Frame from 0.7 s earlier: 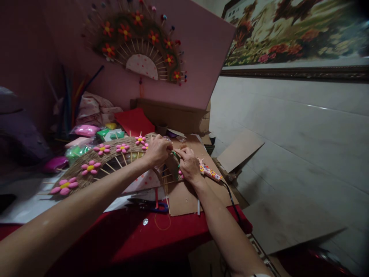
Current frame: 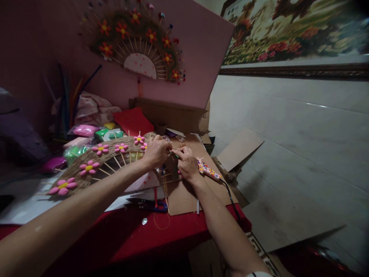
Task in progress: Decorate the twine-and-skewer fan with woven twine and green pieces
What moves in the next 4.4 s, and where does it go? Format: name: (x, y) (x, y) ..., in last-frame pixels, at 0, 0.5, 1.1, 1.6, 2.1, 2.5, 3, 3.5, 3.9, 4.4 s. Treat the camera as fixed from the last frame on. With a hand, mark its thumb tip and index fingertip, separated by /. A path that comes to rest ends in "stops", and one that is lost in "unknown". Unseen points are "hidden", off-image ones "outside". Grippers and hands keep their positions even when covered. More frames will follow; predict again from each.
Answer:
wavy green clay strip: (174, 156) (175, 156) (175, 167) stops
left hand: (168, 149)/(171, 151) (169, 152)/(171, 154) (171, 174)/(172, 177) (167, 180)/(167, 184) (164, 167)/(167, 165) (166, 166)/(169, 160) (167, 166)/(167, 161) (169, 167)/(168, 162) (167, 167)/(167, 164) (165, 170)/(166, 167)
right hand: (179, 156)/(170, 150) (181, 156)/(173, 150) (180, 158)/(171, 154) (180, 158)/(172, 154) (179, 157)/(172, 156) (177, 158)/(170, 155) (177, 158)/(170, 156) (177, 158)/(169, 156) (175, 159)/(166, 156) (173, 160)/(166, 158)

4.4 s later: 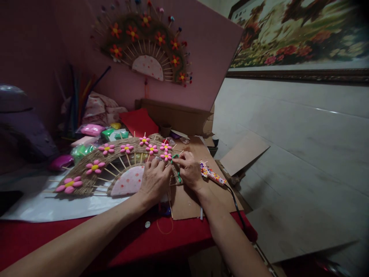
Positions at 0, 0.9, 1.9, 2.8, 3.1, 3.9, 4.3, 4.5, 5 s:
right hand: (178, 162)/(171, 160) (176, 165)/(167, 165) (183, 160)/(174, 155) (184, 159)/(176, 156) (184, 160)/(175, 156) (186, 157)/(178, 153) (186, 161)/(178, 161) (188, 161)/(180, 162) (188, 161)/(183, 165)

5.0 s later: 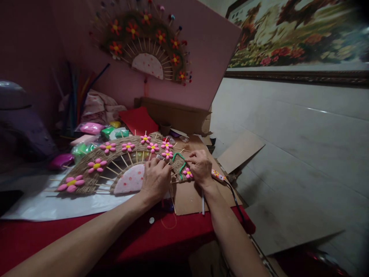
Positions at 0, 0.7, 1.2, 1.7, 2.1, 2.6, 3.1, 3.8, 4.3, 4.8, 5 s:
left hand: (170, 170)/(172, 171) (177, 175)/(182, 168) (176, 175)/(181, 171) (177, 177)/(180, 173) (177, 176)/(182, 171) (180, 171)/(185, 168) (180, 170)/(186, 166) (160, 161)/(153, 166) (105, 138)/(104, 131) (93, 136)/(96, 141) (93, 136)/(94, 137)
right hand: (189, 159)/(184, 162) (191, 161)/(185, 165) (187, 164)/(183, 168) (194, 162)/(186, 163) (190, 163)/(184, 165) (193, 161)/(186, 160) (195, 160)/(188, 156) (194, 155)/(189, 152) (189, 157)/(187, 154) (189, 156)/(186, 152) (188, 154)/(186, 150)

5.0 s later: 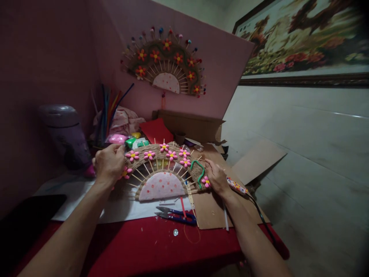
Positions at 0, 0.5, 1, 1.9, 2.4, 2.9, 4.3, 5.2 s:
left hand: (123, 146)/(123, 147) (125, 146)/(122, 146) (169, 167)/(164, 173) (175, 177)/(175, 180) (169, 177)/(171, 180) (156, 171)/(163, 168) (109, 144)/(110, 141) (144, 132)/(142, 129)
right hand: (206, 163)/(203, 159) (241, 155)/(231, 151) (245, 155)/(224, 154) (206, 167)/(202, 153) (219, 164)/(215, 153) (214, 169)/(214, 158) (207, 169)/(208, 171) (207, 169)/(205, 178)

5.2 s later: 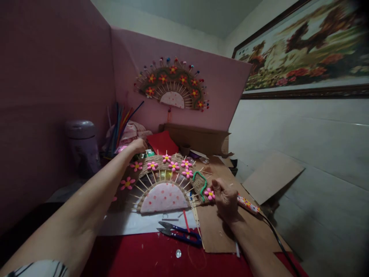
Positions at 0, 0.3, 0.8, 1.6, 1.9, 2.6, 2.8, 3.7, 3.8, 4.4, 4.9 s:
small clear bag of green clay: (149, 152) (149, 151) (149, 150) (185, 205) (184, 205) (176, 212) (178, 219) (176, 212) (177, 211) (178, 209) (178, 207)
left hand: (151, 144)/(149, 141) (151, 149)/(149, 147) (148, 148)/(146, 147) (178, 194)/(185, 194) (183, 199)/(187, 189) (184, 199)/(182, 205) (187, 205)/(187, 213) (183, 192)/(178, 203) (183, 192)/(180, 202) (180, 193)/(180, 200) (178, 192)/(178, 200)
right hand: (212, 182)/(211, 192) (211, 182)/(211, 193) (209, 182)/(212, 195) (197, 201)/(197, 206) (193, 206)/(196, 208) (203, 190)/(199, 198) (195, 206)/(193, 216) (213, 180)/(209, 173) (208, 182)/(203, 180) (212, 181)/(207, 177) (212, 195)/(207, 179)

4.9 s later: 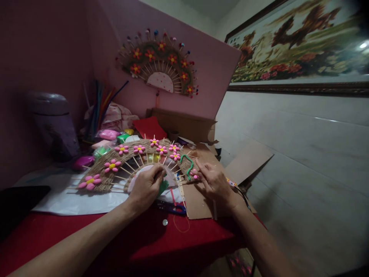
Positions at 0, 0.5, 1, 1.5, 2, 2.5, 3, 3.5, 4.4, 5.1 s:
small clear bag of green clay: (165, 185) (165, 185) (165, 184) (166, 185) (161, 180) (161, 183) (161, 185) (163, 184) (166, 170) (160, 170)
left hand: (165, 171)/(165, 179) (165, 174)/(165, 180) (167, 173)/(166, 180) (166, 174)/(166, 180) (166, 166)/(167, 173) (168, 172)/(167, 173) (169, 174)/(169, 174) (170, 176)/(169, 175) (168, 178)/(165, 187) (171, 178)/(168, 188)
right hand: (197, 173)/(192, 160) (194, 180)/(189, 170) (194, 180)/(189, 167) (195, 179)/(190, 165) (176, 166)/(174, 172) (175, 171)/(173, 176) (174, 175)/(172, 179) (172, 180)/(173, 182) (177, 177)/(174, 178) (174, 183)/(163, 171)

